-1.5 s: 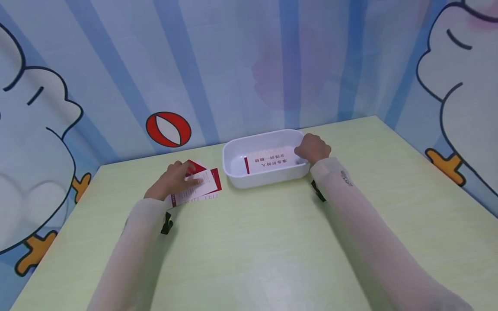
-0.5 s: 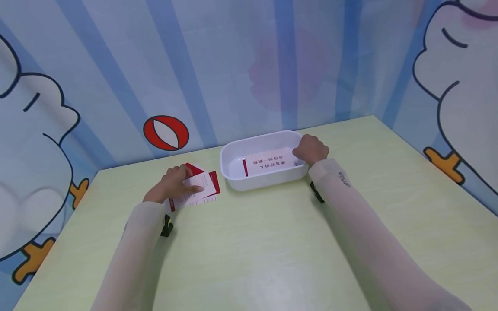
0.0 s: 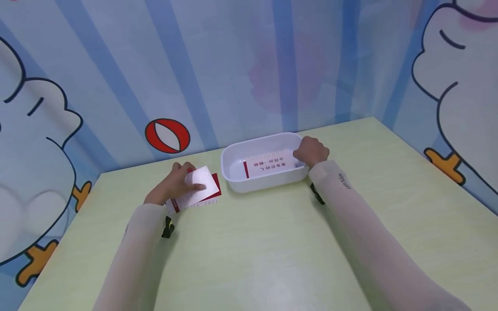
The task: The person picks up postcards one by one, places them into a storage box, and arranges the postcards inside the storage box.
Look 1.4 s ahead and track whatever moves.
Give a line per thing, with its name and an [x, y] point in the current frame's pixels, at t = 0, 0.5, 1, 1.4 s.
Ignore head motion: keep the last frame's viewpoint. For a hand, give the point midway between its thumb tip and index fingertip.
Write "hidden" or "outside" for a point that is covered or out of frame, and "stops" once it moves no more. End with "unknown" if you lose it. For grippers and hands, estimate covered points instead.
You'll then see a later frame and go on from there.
white postcard with red label and small print: [195, 188] [192, 180] [194, 173] [194, 169]
left hand: [203, 176] [194, 167] [189, 164] [189, 157]

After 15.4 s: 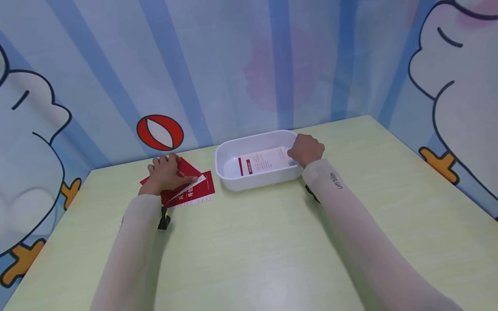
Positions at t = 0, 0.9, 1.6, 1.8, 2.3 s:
red postcard with white characters: [174, 180] [179, 172] [184, 161] [189, 160] hidden
left hand: [189, 171] [189, 156] [193, 141] [198, 142] unknown

